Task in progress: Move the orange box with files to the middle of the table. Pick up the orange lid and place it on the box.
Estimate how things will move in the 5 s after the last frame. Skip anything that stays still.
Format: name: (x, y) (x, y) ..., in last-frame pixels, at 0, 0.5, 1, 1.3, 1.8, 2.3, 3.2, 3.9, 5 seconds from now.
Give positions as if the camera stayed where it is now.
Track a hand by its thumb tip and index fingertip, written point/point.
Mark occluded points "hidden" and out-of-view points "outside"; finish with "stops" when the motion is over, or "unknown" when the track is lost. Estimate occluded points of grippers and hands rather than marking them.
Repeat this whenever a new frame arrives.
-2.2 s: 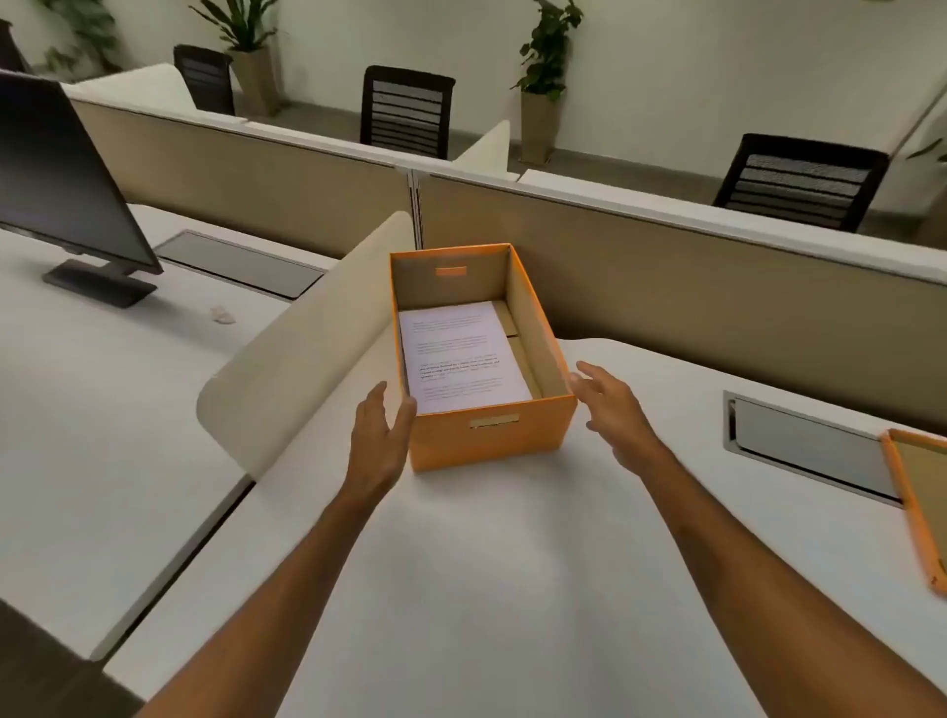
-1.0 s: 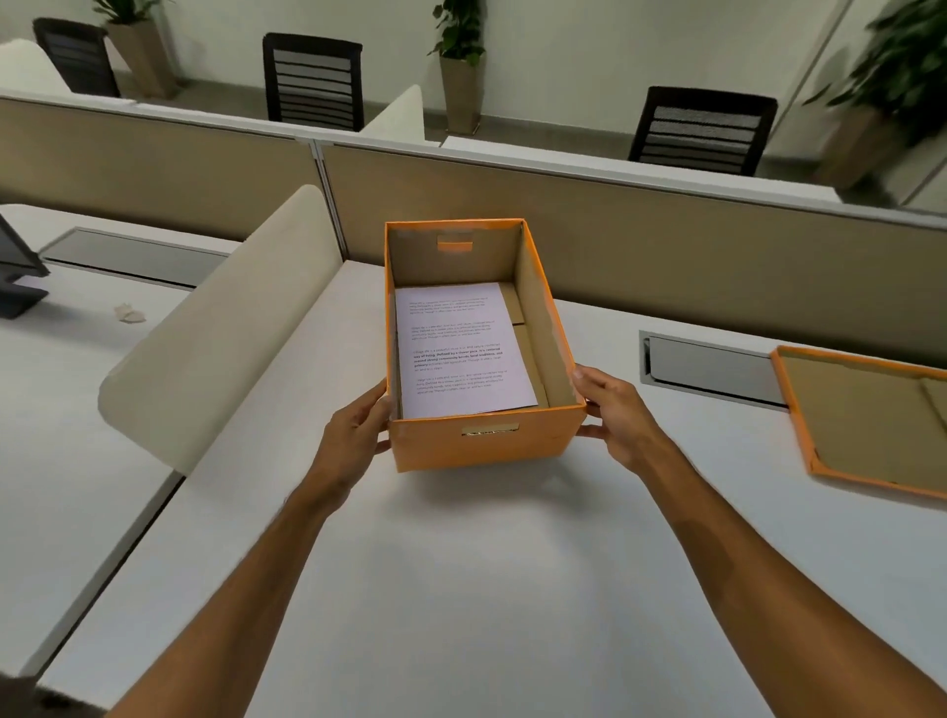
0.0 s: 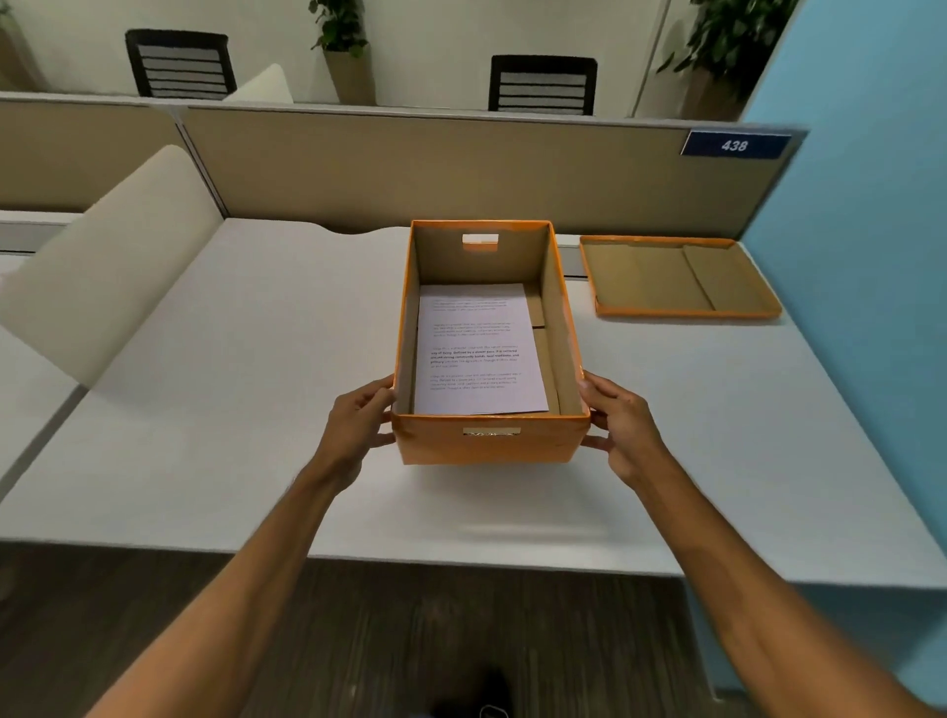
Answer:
orange box with papers: (487, 340) (487, 390) (491, 397) (469, 387) stops
orange box lid: (678, 277) (678, 277) (678, 277) (678, 277) (678, 277) (678, 277) (678, 277) (670, 284) (700, 279)
left hand: (393, 383)/(410, 375) (386, 435)/(400, 426) (381, 448)/(387, 433) (396, 445)/(377, 412) (534, 417)/(523, 376) (702, 379)/(682, 342) (659, 304)/(625, 288) (626, 299)/(601, 296) (683, 282)/(632, 259)
right hand: (582, 382)/(576, 372) (580, 438)/(574, 426) (581, 456)/(577, 444) (583, 450)/(590, 441) (644, 439)/(661, 416) (788, 391)/(792, 369) (766, 310)/(784, 301) (776, 307)/(777, 302) (837, 341)/(848, 340)

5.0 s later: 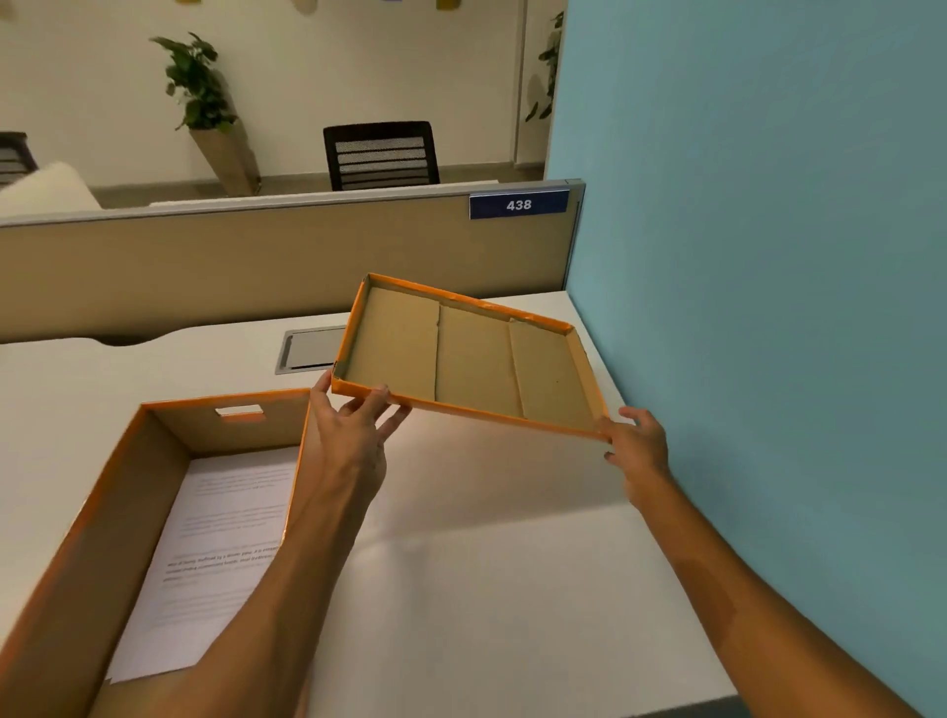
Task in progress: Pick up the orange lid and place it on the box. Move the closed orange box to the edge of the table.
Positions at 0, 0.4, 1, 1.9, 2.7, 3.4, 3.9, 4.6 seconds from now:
orange box lid: (471, 360) (448, 388) (377, 399) (215, 399) (173, 531) (191, 547) (204, 548) (227, 557)
left hand: (390, 393)/(341, 371) (356, 427)/(300, 393) (199, 396)/(129, 356) outside/(18, 479) outside outside/(23, 605) (18, 543)/(40, 520) (88, 430)/(113, 436)
right hand: (597, 418)/(615, 412) (478, 504)/(494, 457) (382, 470)/(409, 461) (253, 443)/(318, 400) (239, 528)/(273, 511) (249, 542)/(280, 524) (251, 496)/(300, 481) (278, 410)/(316, 397)

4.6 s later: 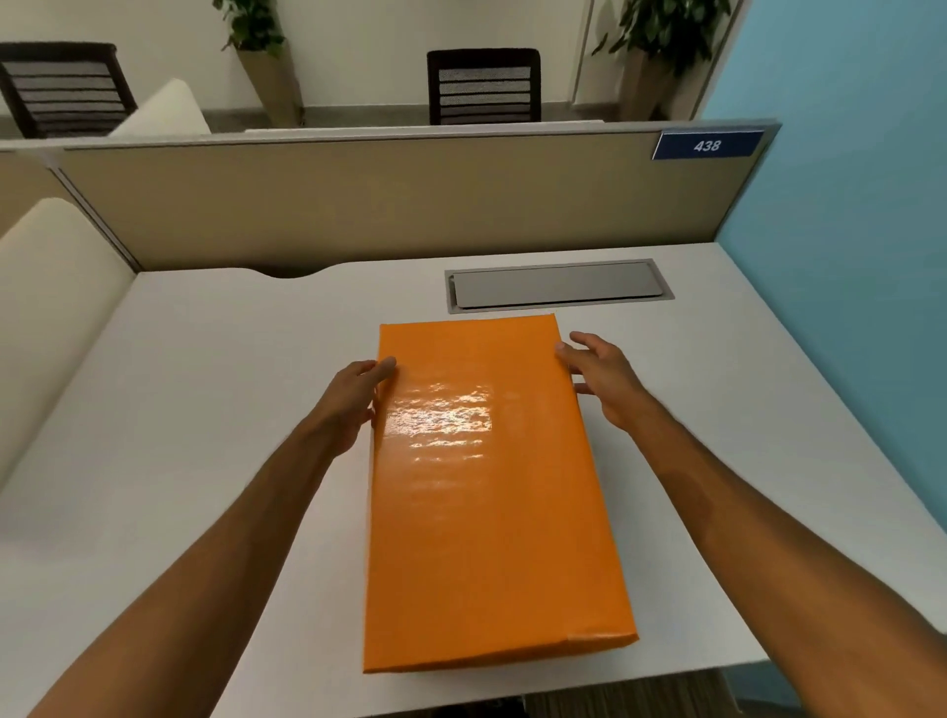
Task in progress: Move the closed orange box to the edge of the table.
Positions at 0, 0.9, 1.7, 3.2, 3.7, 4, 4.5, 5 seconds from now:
orange box with papers: hidden hidden hidden (462, 652) (305, 550) (200, 479) (123, 417) (110, 394)
orange box lid: (487, 481) (492, 480) (492, 475) (430, 472) (279, 396) (190, 341) (123, 296) (113, 283)
left hand: (392, 354)/(384, 363) (398, 351)/(394, 355) (398, 384)/(371, 377) (334, 517)/(313, 491) (175, 433)/(166, 415) (86, 369)/(82, 356) (34, 317)/(34, 309) (28, 296)/(33, 291)
right hand: (560, 344)/(572, 335) (545, 326)/(543, 326) (557, 363)/(562, 361) (530, 477)/(536, 439) (373, 394)/(389, 369) (281, 342)/(304, 325) (196, 304)/(223, 292) (178, 288)/(209, 279)

